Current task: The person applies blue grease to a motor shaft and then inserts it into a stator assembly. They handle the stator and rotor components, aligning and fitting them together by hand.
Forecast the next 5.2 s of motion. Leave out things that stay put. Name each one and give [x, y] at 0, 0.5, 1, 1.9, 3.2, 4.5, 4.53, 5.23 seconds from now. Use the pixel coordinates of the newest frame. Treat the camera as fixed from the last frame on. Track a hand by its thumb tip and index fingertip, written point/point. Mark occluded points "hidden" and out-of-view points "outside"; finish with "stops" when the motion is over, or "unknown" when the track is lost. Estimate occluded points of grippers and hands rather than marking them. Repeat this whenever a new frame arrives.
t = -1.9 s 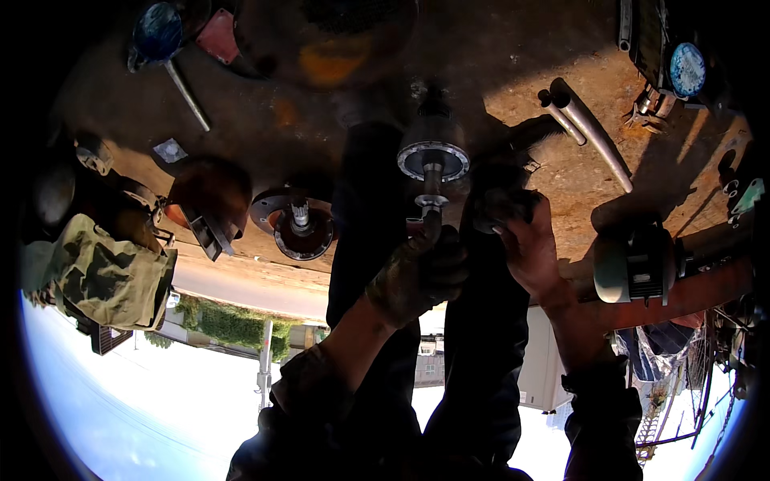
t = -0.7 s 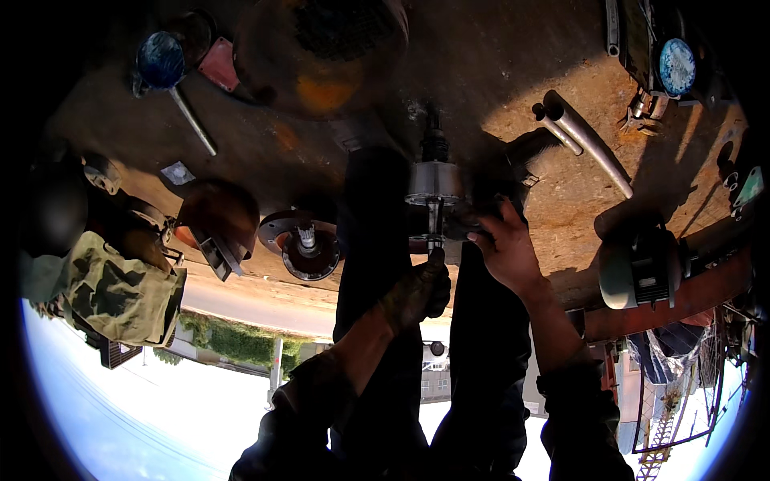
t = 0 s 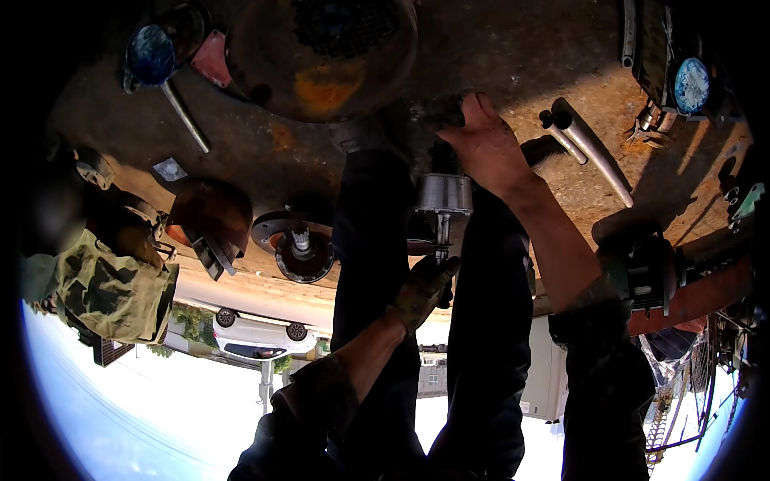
steel rotor with shaft: [444, 194] [434, 186] [429, 181] [206, 332] hidden [72, 111] [71, 111] [62, 117]
dirty gray rag: [448, 118] [480, 141] [454, 146] hidden [148, 301] [245, 75] stops
left hand: [458, 258]/[451, 274] [446, 257]/[430, 280] [457, 251]/[434, 275] [271, 412]/[278, 404] unknown
right hand: [462, 144]/[444, 131] [477, 154]/[466, 136] [461, 152]/[463, 137] [624, 313]/[646, 285] [153, 315]/[185, 289] [189, 98]/[183, 64] [187, 94]/[179, 60] [198, 72]/[196, 36]

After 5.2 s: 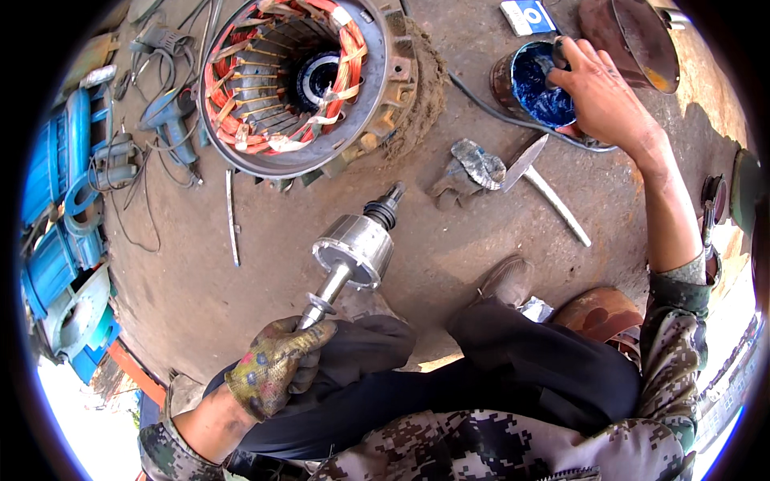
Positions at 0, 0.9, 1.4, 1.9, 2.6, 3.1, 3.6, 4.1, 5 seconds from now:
steel rotor with shaft: [354, 250] [352, 250] [352, 250] [350, 249] [348, 244] [346, 242] [346, 241] [340, 241] [347, 237]
right hand: [576, 116]/[556, 76] [433, 232]/[400, 196] [439, 238]/[407, 206] [432, 241]/[410, 200] [430, 238]/[399, 202] [424, 227]/[394, 189] [425, 231]/[396, 191] [421, 233]/[400, 197] [430, 242]/[409, 196]

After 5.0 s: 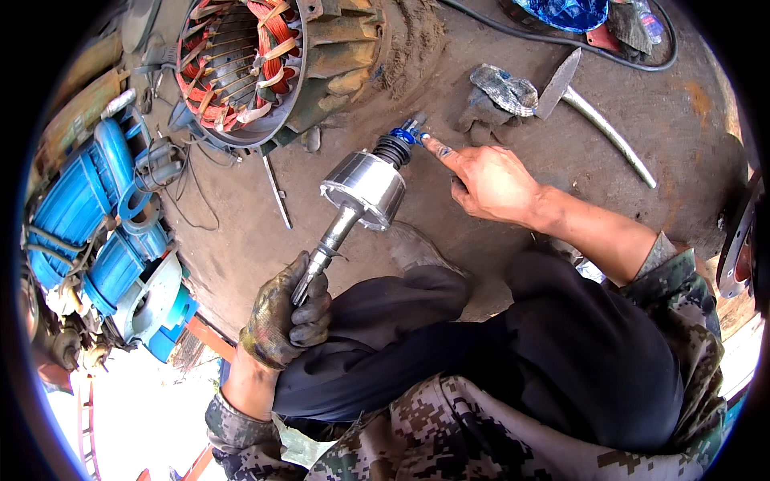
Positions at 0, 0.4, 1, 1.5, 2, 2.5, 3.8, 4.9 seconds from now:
steel rotor with shaft: [363, 190] [362, 199] [367, 199] [371, 206] [363, 207] [368, 210] [365, 208] [358, 202]
small metal seal ring: hidden hidden hidden [509, 124] [441, 169] hidden hidden [449, 169]
left hand: [297, 255]/[310, 291] [309, 269]/[322, 286] [324, 273]/[333, 303] [320, 282]/[336, 321] [301, 279]/[323, 319] [321, 293]/[343, 312] [314, 290]/[334, 306] [301, 273]/[320, 306]
right hand: [461, 186]/[428, 139] [558, 90]/[538, 30] [598, 33]/outside [523, 156]/[481, 103] [444, 189]/[409, 148] [451, 202]/[413, 152] [595, 60]/[569, 9] [446, 190]/[418, 144]

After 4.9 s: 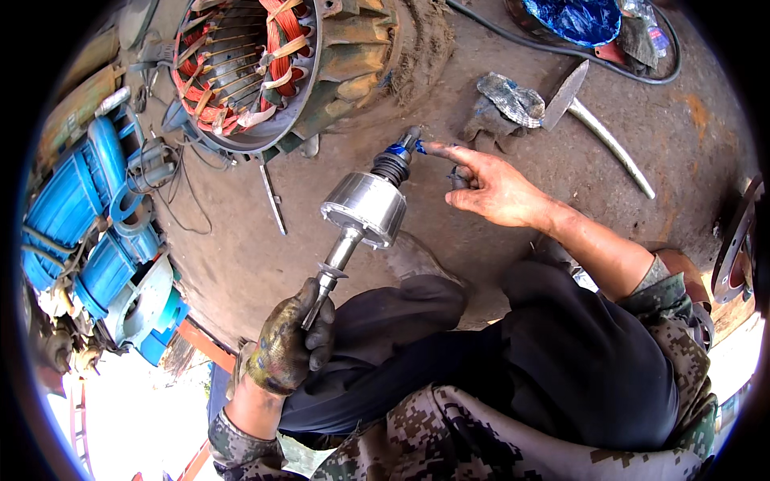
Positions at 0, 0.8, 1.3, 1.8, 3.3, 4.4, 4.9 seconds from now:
small metal seal ring: [457, 177] [451, 182] [447, 185] [435, 192] hidden hidden hidden
left hand: [304, 282]/[324, 316] [304, 280]/[321, 324] [297, 278]/[312, 320] [294, 277]/[307, 317] [338, 304]/[342, 315] [323, 299]/[348, 328] [314, 295]/[343, 323]
right hand: [454, 199]/[426, 150] [455, 204]/[418, 154] [447, 197]/[412, 145] [437, 205]/[410, 156] [610, 62]/[598, 25] [460, 181]/[413, 150] [456, 176]/[418, 139]

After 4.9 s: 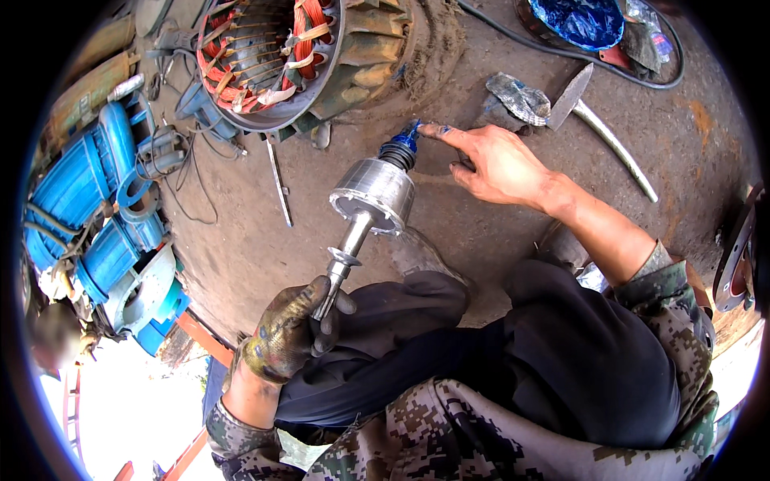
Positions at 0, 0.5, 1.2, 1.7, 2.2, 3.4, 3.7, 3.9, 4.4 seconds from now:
small metal seal ring: hidden [447, 145] [445, 163] [444, 175] [434, 195] [446, 176] [449, 171] [434, 187] [453, 182]
left hand: [318, 279]/[345, 310] [329, 284]/[349, 312] [321, 281]/[347, 311] [317, 278]/[346, 312] [318, 279]/[347, 312] [339, 285]/[359, 318] [340, 288]/[359, 321] [345, 289]/[363, 321] [349, 290]/[363, 321]
right hand: [464, 171]/[429, 133] [448, 166]/[410, 132] [461, 165]/[422, 137] [448, 181]/[425, 145] [440, 201]/[416, 158] [457, 199]/[444, 180] [447, 189]/[422, 141] [438, 196]/[416, 152] [448, 202]/[433, 151]

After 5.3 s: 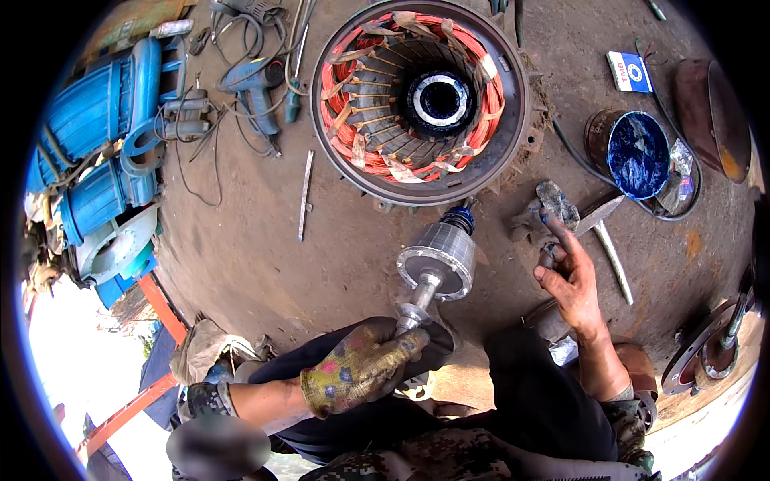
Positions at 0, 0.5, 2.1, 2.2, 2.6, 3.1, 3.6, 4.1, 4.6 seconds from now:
steel rotor with shaft: [437, 260] [468, 266] outside outside outside [122, 255] [278, 143] [214, 264] [222, 382]
small metal seal ring: [547, 256] [579, 316] hidden hidden hidden hidden hidden [445, 407] [436, 119]
left hand: [423, 335]/[425, 350] [492, 323]/[493, 352] outside outside outside [167, 479]/outside [205, 328]/[194, 376] [174, 438]/[177, 462] [194, 465]/outside
right hand: [535, 272]/[545, 218] [566, 331]/[584, 276] [377, 403]/[411, 332] [381, 406]/[414, 336] [492, 395]/[507, 373] [446, 440]/[468, 389] [436, 417]/[457, 377] [433, 421]/[489, 375] [417, 195]/[410, 160]

